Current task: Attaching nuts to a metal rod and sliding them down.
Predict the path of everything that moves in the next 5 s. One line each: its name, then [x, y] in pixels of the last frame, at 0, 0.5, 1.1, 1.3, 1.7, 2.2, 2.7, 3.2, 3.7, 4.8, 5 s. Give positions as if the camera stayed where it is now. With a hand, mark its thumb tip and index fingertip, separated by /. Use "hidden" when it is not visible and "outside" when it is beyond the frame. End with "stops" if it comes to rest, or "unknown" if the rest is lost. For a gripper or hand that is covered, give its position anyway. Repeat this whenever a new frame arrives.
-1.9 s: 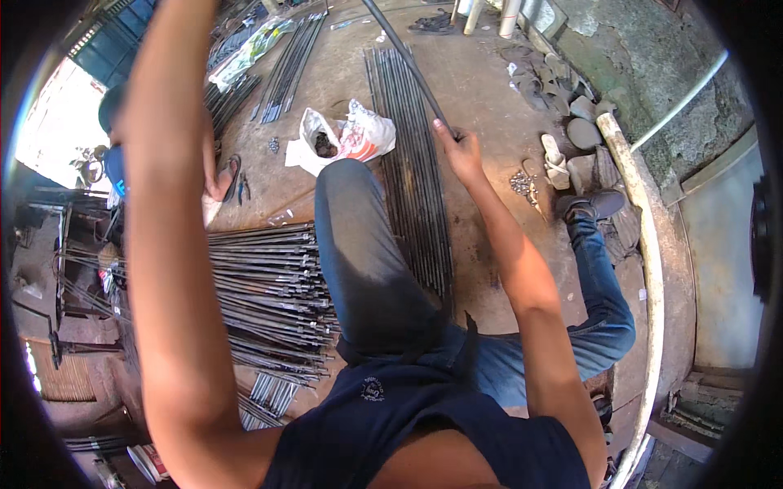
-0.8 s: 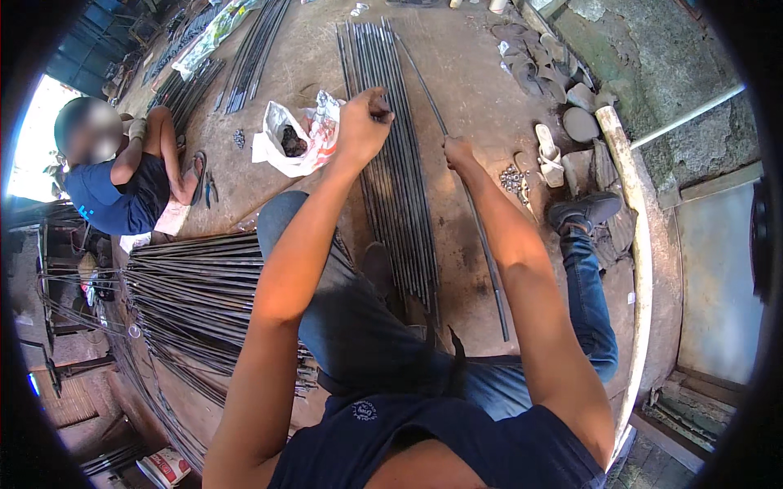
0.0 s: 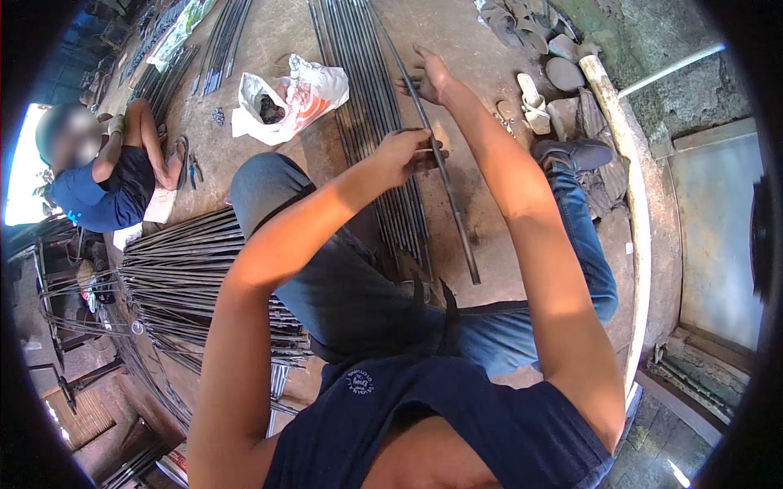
long metal rod with threaded end: [428, 132] [468, 110] [520, 44] [527, 41] [558, 41] [542, 78] [474, 101] [461, 104] [477, 94] [486, 110] [486, 111]
steel hex nut: hidden hidden hidden hidden hidden hidden hidden hidden [558, 218] [574, 241] [573, 240]
handful of steel nuts: [504, 123] [504, 123] [504, 123] [504, 123] [498, 145] [490, 174] [481, 184] [492, 176] stops
left hand: [427, 130]/[433, 137] [464, 96]/[471, 107] [494, 31]/[501, 39] [509, 30]/[522, 42] [535, 24]/[545, 35] [510, 49]/[515, 59] [467, 83]/[470, 91] [458, 89]/[462, 95] [474, 78]/[473, 85] [480, 92]/[480, 99] [479, 93]/[480, 99]
right hand: [418, 47]/[415, 66] [570, 198]/[532, 192] [494, 164]/[493, 165] [476, 145]/[488, 133] [482, 138]/[489, 124] [482, 182]/[487, 169] [474, 191]/[474, 179] [470, 184]/[473, 175] [552, 218]/[565, 205] [566, 246]/[583, 237] [566, 244]/[576, 242]

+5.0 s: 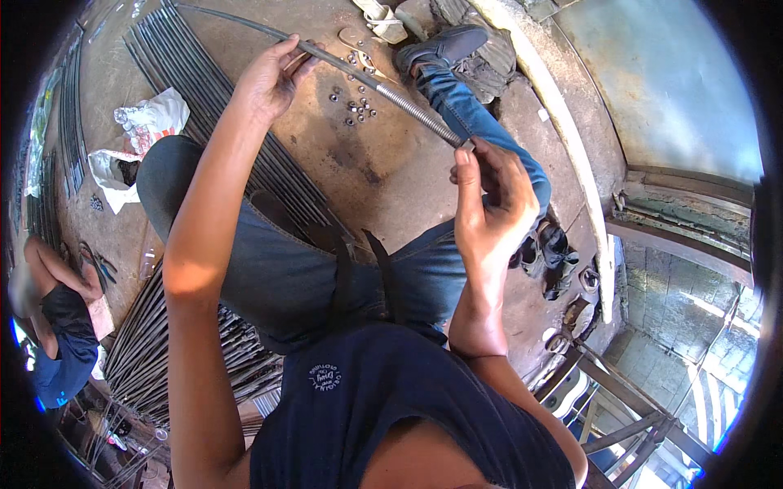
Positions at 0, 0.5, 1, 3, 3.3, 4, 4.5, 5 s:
steel hex nut: [466, 147] [461, 150] [460, 151] [454, 146] [451, 144] [449, 141] [441, 137] [439, 124]
right hand: [460, 155]/[471, 148] [458, 149]/[464, 161] [450, 161]/[466, 155] [457, 144]/[496, 107] [457, 141]/[490, 112] [446, 163]/[472, 131] [448, 207]/[468, 180] [449, 214]/[468, 186]

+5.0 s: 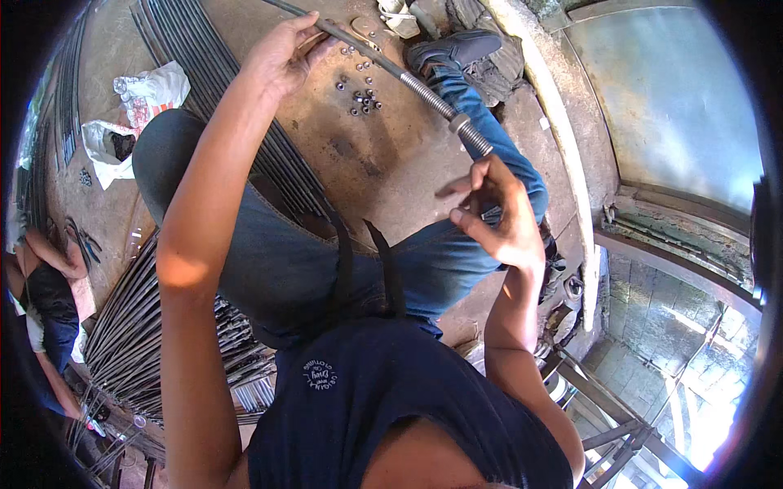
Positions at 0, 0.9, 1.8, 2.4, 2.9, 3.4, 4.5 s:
steel hex nut: [459, 122] [445, 117] [443, 102] [452, 114] [437, 92] [440, 95] [435, 106]
steel hex nut: hidden hidden hidden [363, 126] [508, 140] [496, 145] [487, 152]
right hand: [460, 212]/[482, 186] [462, 210]/[472, 176] [387, 121]/[387, 124] [360, 131]/[361, 122] [494, 150]/[515, 127] [487, 154]/[504, 142] [469, 150]/[488, 157]

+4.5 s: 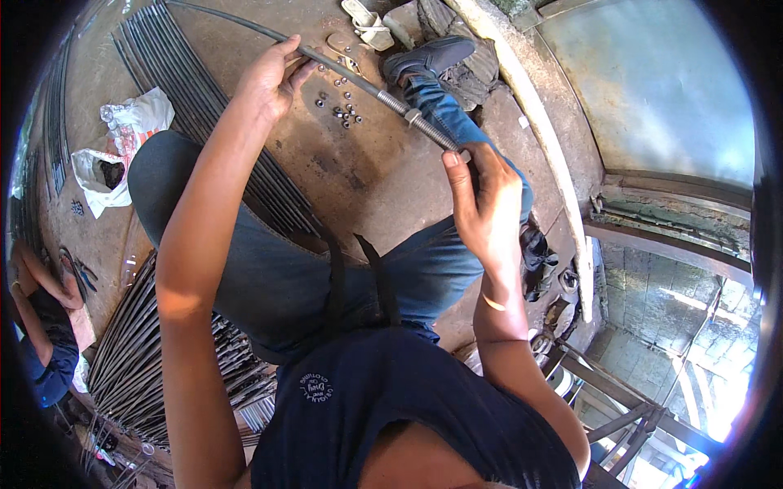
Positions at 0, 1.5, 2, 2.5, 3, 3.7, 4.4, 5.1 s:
right hand: [446, 156]/[465, 161] [461, 145]/[454, 190] [443, 161]/[462, 177] [447, 160]/[450, 194] [446, 170]/[464, 153] [449, 171]/[462, 155] [450, 169]/[460, 157] [440, 166]/[464, 175]

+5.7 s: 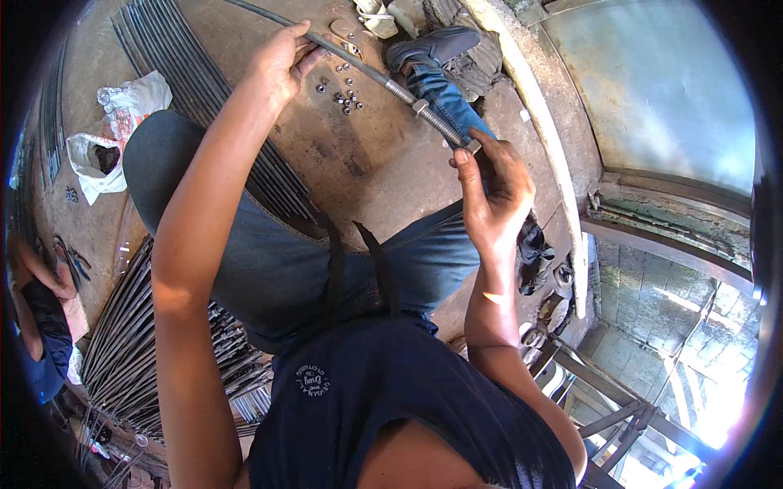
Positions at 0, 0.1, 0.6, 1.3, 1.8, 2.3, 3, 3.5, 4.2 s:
steel hex nut: [472, 147] [472, 148] [471, 147] [469, 147] [466, 147] [467, 148] [509, 145] [488, 161] [470, 149]
right hand: [456, 157]/[471, 135] [456, 157]/[470, 137] [453, 153]/[464, 159] [446, 156]/[473, 149] [449, 147]/[468, 170] [448, 152]/[467, 144] [512, 148]/[512, 125] [472, 164]/[482, 143] [460, 158]/[479, 142]

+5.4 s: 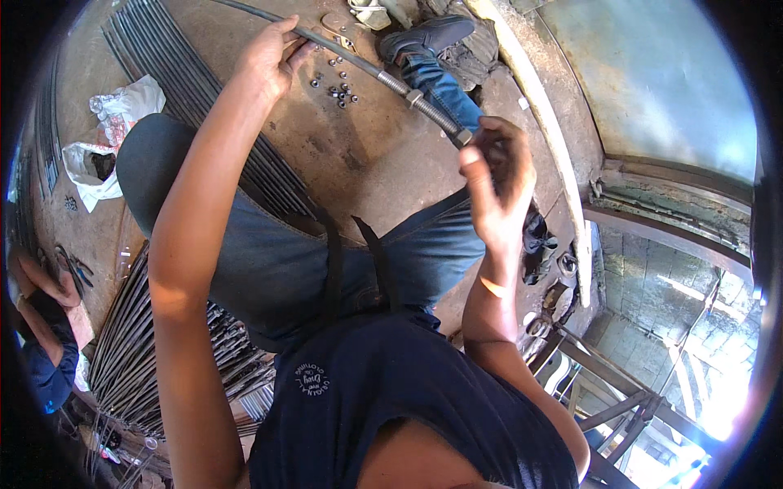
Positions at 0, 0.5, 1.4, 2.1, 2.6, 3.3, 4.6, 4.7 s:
steel hex nut: [462, 137] [461, 135] [452, 127] [447, 125] [442, 122] [433, 121] [422, 106] [420, 108]
right hand: [462, 147]/[477, 134] [452, 143]/[464, 132] [462, 182]/[497, 166] [461, 193]/[486, 171] [464, 195]/[499, 164] [454, 204]/[470, 169] [458, 188]/[480, 147] [450, 199]/[458, 161]

